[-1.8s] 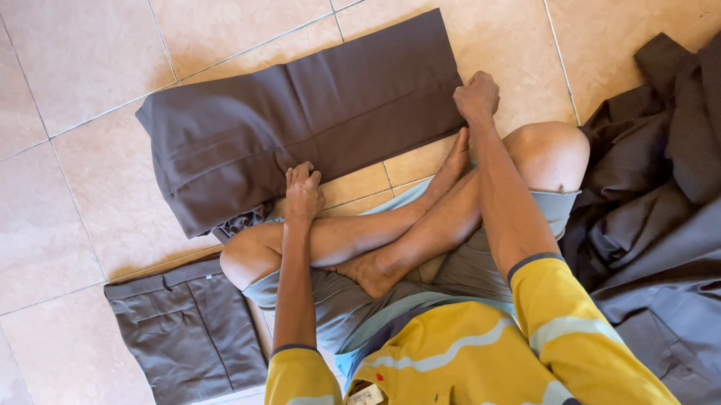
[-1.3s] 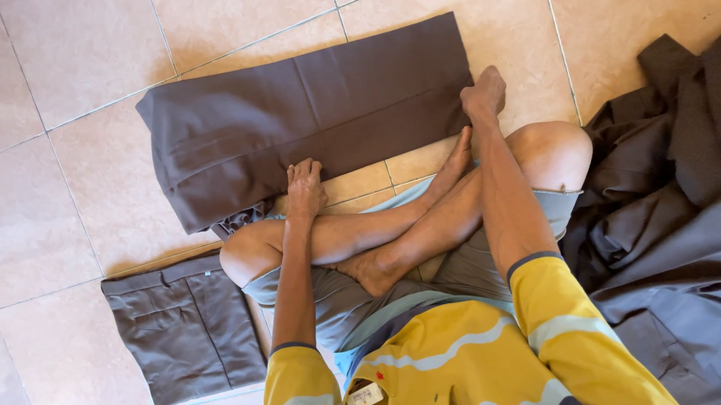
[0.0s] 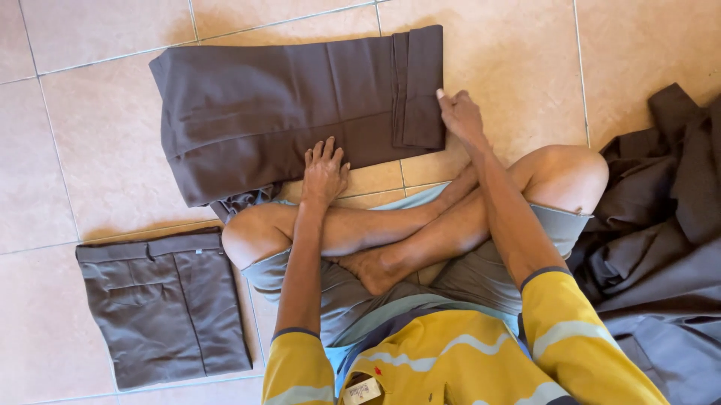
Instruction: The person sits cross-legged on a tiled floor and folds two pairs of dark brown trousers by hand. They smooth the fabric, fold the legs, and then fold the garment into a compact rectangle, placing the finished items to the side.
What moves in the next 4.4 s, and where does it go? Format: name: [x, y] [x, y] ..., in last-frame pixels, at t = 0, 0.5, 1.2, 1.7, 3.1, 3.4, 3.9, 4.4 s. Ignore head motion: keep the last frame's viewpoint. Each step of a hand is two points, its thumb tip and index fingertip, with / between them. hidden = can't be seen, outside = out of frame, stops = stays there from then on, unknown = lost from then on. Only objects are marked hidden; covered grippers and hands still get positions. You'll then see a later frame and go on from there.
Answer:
dark brown trousers: [295, 113] [352, 100] [346, 98] [318, 105] [362, 97] [351, 96] [362, 94] [355, 94]
left hand: [346, 167]/[339, 153] [352, 169]/[349, 150] [346, 167]/[339, 149] [349, 166]/[340, 148] [351, 170]/[344, 146] [322, 166]/[314, 145] [326, 161]/[315, 171] [237, 164]/[234, 202]
right hand: [440, 91]/[452, 107] [491, 82]/[526, 67] [493, 89]/[495, 79] [435, 98]/[447, 94] [495, 89]/[521, 72] [492, 76]/[514, 78] [452, 83]/[479, 52] [397, 150]/[402, 102]

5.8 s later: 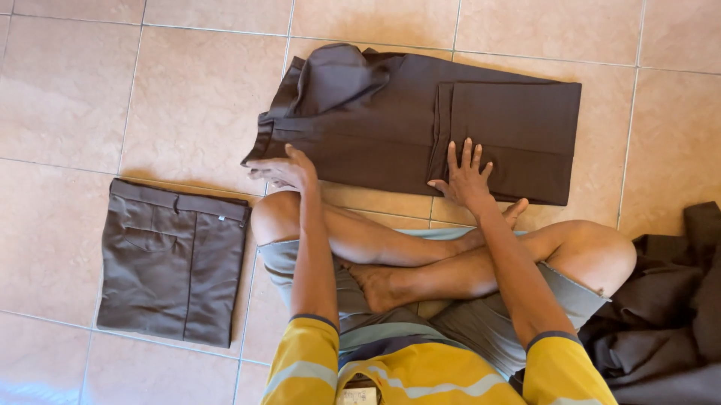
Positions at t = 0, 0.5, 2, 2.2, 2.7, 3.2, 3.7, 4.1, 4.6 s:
dark brown trousers: [417, 127] [415, 123] [417, 127] [418, 128] [405, 122] [409, 124] [404, 127] [411, 126] [438, 129]
left hand: [291, 147]/[247, 163] [377, 169]/[358, 133] [313, 76]/[311, 96] [343, 79]/[318, 85] [240, 53]/[242, 57] [382, 162]/[370, 128] [441, 165]/[432, 157] [448, 175]/[442, 144] [473, 189]/[474, 182]
right hand: [430, 184]/[453, 143] [424, 171]/[454, 142] [405, 185]/[425, 151] [405, 185]/[426, 151] [405, 186]/[425, 152] [407, 187]/[426, 153] [557, 152]/[580, 153] [567, 149]/[572, 148] [592, 97]/[602, 107]

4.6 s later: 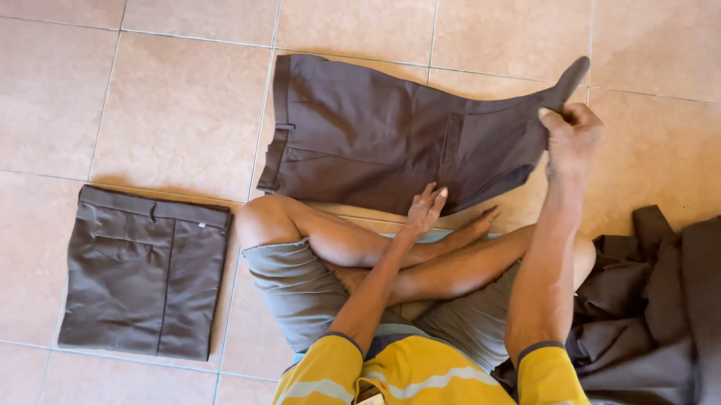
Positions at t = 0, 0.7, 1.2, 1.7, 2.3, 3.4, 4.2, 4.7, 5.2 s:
dark brown trousers: [411, 137] [364, 135] [388, 133] [377, 135] [374, 134] [364, 89] [378, 119] [394, 121] [398, 129]
left hand: [444, 194]/[445, 189] [393, 193]/[407, 198] [352, 151]/[337, 151] [317, 150]/[315, 154] [309, 146]/[289, 153] [394, 123]/[417, 111] [341, 189]/[337, 176] [320, 164]/[306, 158] [343, 181]/[337, 185]
right hand: [543, 110]/[553, 119] [433, 164]/[441, 166] [472, 164]/[475, 165] [442, 163]/[457, 170] [438, 166]/[455, 172] [450, 156]/[456, 174] [438, 162]/[445, 171] [425, 177]/[444, 158] [410, 207]/[420, 173]

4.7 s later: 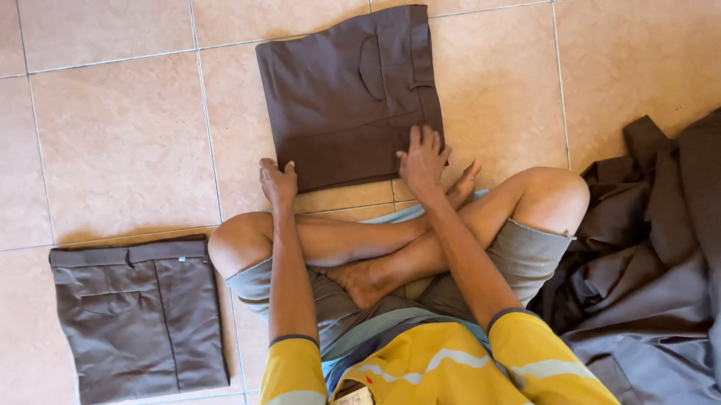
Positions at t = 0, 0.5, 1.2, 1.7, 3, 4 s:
dark brown trousers: [354, 101] [360, 107] [359, 103] [360, 104] [339, 112] [347, 113]
left hand: [290, 165]/[274, 163] [319, 178]/[314, 183] [258, 96]/[259, 107] [262, 98]/[244, 106] [376, 162]/[339, 129] [328, 149]/[295, 141]
right hand: [400, 153]/[415, 128] [394, 187]/[395, 148] [381, 210]/[357, 201] [378, 212]/[356, 202] [384, 140]/[397, 110] [417, 122]/[439, 118]

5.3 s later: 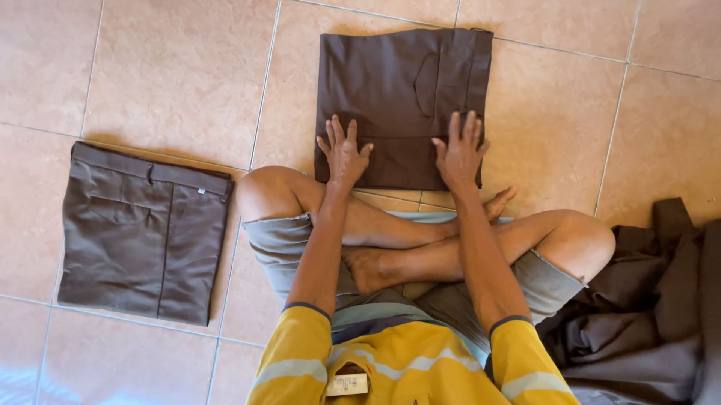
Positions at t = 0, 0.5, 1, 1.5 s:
left hand: [370, 147]/[353, 120] [347, 134]/[312, 117] [342, 131]/[307, 121] [342, 132]/[326, 127]
right hand: [434, 137]/[455, 113] [454, 133]/[483, 134] [458, 122]/[485, 132] [450, 131]/[478, 131]

